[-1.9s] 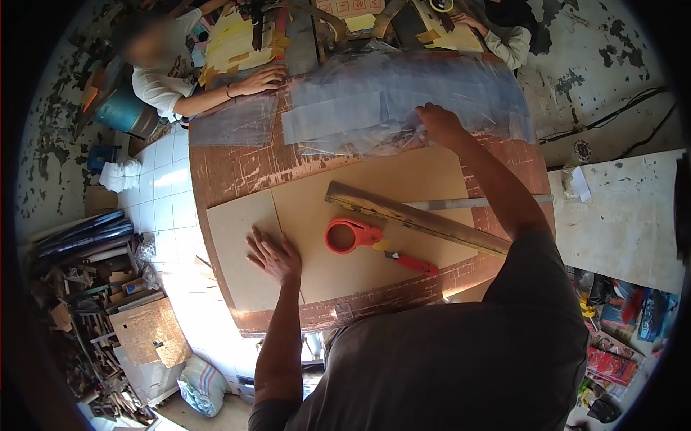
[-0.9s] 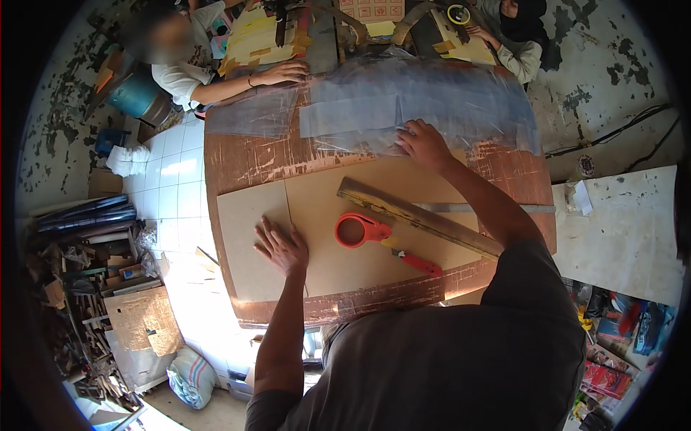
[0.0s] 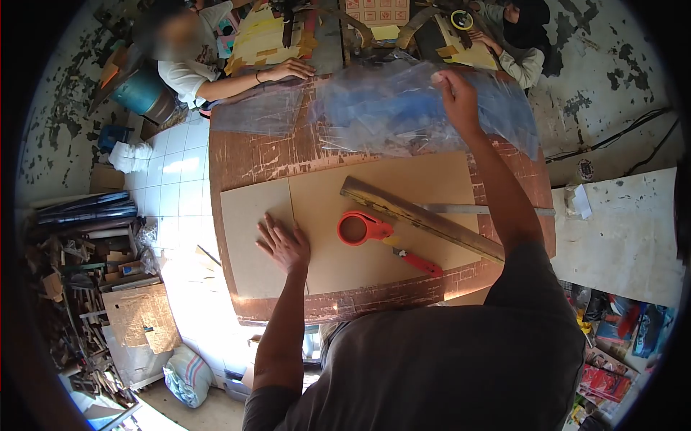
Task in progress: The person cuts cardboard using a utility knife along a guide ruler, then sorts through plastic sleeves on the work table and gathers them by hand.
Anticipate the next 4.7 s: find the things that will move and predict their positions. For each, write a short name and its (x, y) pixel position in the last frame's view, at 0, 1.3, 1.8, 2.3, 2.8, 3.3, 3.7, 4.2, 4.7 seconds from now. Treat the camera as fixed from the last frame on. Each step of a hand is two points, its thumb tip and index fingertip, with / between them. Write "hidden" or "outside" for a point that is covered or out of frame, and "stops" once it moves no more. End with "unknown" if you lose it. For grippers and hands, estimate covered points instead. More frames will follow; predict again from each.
clear plastic strip: (405, 97) (381, 128) (365, 143) hidden hidden hidden hidden hidden hidden
clear plastic sleeve: hidden hidden hidden hidden (418, 97) (404, 89) (425, 57) (415, 55) (430, 60)
right hand: (440, 78)/(439, 74) (368, 92)/(362, 86) (348, 149)/(345, 139) (422, 170)/(407, 150) (412, 145)/(413, 128) (426, 79)/(430, 83) (474, 30)/(468, 32) outside/(450, 3) (493, 37)/(488, 46)

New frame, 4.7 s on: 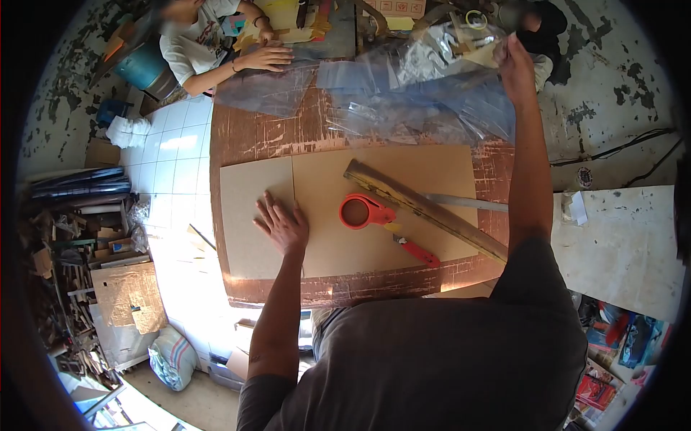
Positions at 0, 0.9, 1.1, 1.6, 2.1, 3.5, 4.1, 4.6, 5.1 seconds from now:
bundle of clear bluish plastic sleeves: (426, 99) (426, 99) (426, 99) (426, 99) (426, 99) (411, 99) (416, 101) (418, 104) (427, 105)
long clear plastic strip: hidden (431, 134) (433, 137) (513, 40) (492, 120) hidden hidden hidden hidden
right hand: (511, 37)/(505, 45) (429, 134)/(427, 112) (424, 129)/(422, 113) (581, 28)/(571, 22) (542, 142)/(547, 137) (399, 75)/(408, 47) (400, 70)/(420, 49) (414, 78)/(428, 56) (421, 81)/(426, 65)

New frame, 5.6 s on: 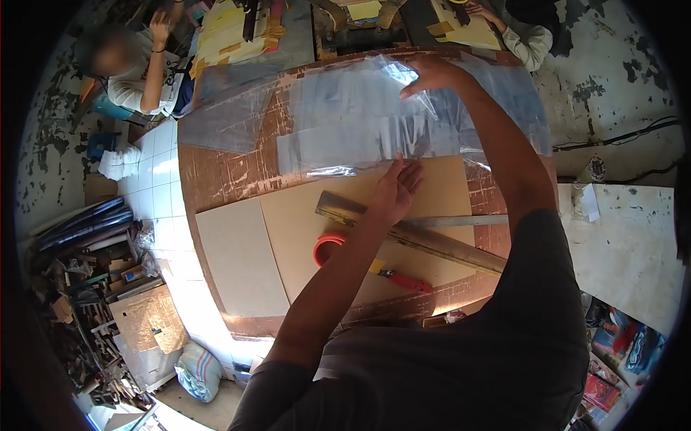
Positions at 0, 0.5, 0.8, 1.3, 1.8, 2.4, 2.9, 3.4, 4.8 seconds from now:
bundle of clear bluish plastic sleeves: (410, 116) (410, 117) (412, 118) (409, 117) (412, 119) (417, 120) (436, 158) (440, 166) hidden
left hand: (397, 156)/(412, 162) (393, 157)/(411, 160) (393, 164)/(410, 162) (387, 168)/(398, 165) (386, 169)/(394, 162) (388, 171)/(398, 162) (400, 172)/(400, 157) (409, 175)/(409, 161) unknown
right hand: (407, 97)/(411, 77) (401, 95)/(402, 73) (390, 90)/(400, 58) (392, 96)/(414, 74) (395, 94)/(405, 66) (436, 143)/(424, 103) (435, 192)/(435, 143) (429, 186)/(433, 148) unknown

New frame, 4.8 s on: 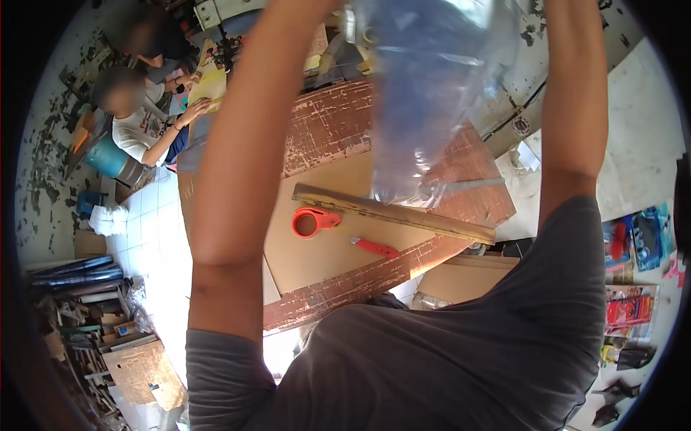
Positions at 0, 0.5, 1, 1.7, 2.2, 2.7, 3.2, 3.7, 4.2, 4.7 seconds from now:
bundle of clear bluish plastic sleeves: hidden hidden (187, 216) (224, 241) (233, 241) (226, 248) (215, 247) (214, 221) (234, 223) (251, 238)
clear plastic offcut: hidden hidden hidden (375, 197) (354, 216) (383, 89) (81, 323) (94, 257) (159, 248) hidden

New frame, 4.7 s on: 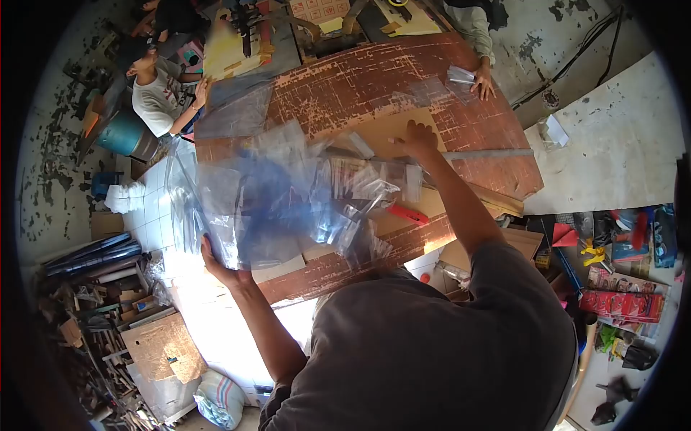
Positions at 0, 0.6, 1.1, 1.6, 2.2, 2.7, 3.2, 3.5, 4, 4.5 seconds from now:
bundle of clear bluish plastic sleeves: (275, 203) (280, 202) (276, 200) (261, 204) (247, 220) (252, 230) (258, 223) (256, 223) (257, 225) (260, 210)
crinkled clear plastic sleeve: (434, 168) (442, 162) (478, 159) (156, 256) (179, 203) (189, 235) (163, 227) (109, 263) hidden hidden
left hand: (202, 239)/(210, 227) (202, 235)/(209, 222) (203, 236)/(211, 222) (210, 233)/(215, 215) (207, 234)/(214, 213) (200, 235)/(214, 211) stops
right hand: (397, 136)/(409, 129) (455, 155)/(450, 141) (463, 134)/(463, 135) outside/(137, 10) (197, 172)/(206, 174) (174, 193)/(183, 190) (157, 197)/(153, 181) (119, 184)/(112, 175) (220, 207)/(207, 195) (222, 255)/(202, 234)

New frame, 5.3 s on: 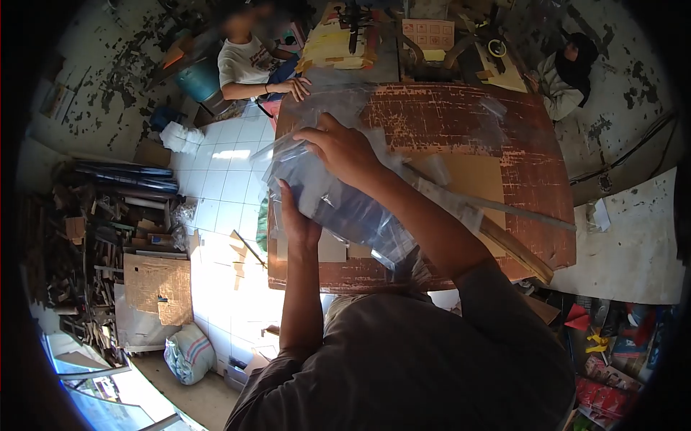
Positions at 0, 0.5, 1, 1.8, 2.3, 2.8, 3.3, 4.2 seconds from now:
bundle of clear bluish plastic sleeves: (345, 199) (354, 191) (360, 189) (362, 186) (355, 187) (356, 192) (341, 194) (330, 208)
folded clear plastic strip: (491, 111) (491, 111) (491, 111) (481, 97) (420, 133) (429, 123) (509, 117) (222, 133)
left hand: (282, 180)/(298, 164) (290, 186)/(300, 174) (286, 203)/(296, 193) (288, 205)/(290, 195) (287, 206)/(294, 193) (290, 209)/(298, 197) (296, 200)/(302, 188) (294, 202)/(302, 191)
right hand: (310, 146)/(302, 131) (402, 129)/(401, 121) (490, 126)/(499, 121) (459, 107)/(461, 104) (418, 145)/(423, 136) (428, 135)/(429, 115) (479, 105)/(500, 54) (239, 146)/(227, 120)

